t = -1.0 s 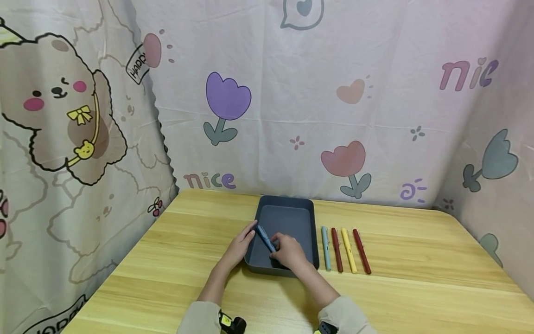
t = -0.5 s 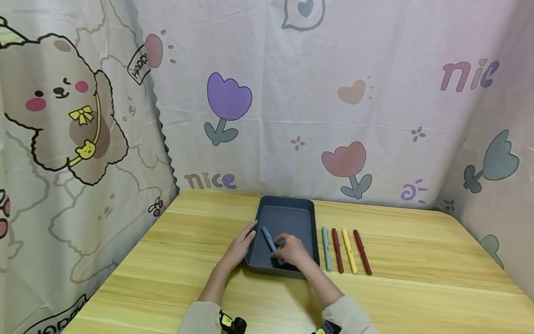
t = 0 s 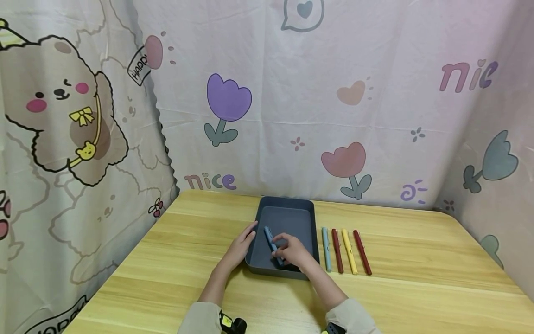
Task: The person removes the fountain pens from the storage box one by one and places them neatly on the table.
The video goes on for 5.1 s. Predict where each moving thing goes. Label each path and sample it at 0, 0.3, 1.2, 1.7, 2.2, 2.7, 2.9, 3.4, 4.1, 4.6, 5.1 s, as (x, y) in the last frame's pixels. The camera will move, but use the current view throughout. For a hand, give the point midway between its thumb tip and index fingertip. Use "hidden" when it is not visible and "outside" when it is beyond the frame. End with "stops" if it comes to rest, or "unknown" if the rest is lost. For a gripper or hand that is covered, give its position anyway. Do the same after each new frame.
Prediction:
blue fountain pen: (274, 246) (276, 244) (298, 238) (315, 240) (331, 241) (344, 241) (351, 243) (365, 246) (375, 246) (378, 249) (376, 252)
right hand: (267, 250) (269, 250) (292, 243) (309, 244) (325, 245) (339, 245) (346, 247) (360, 249) (371, 250) (373, 252) (373, 256)

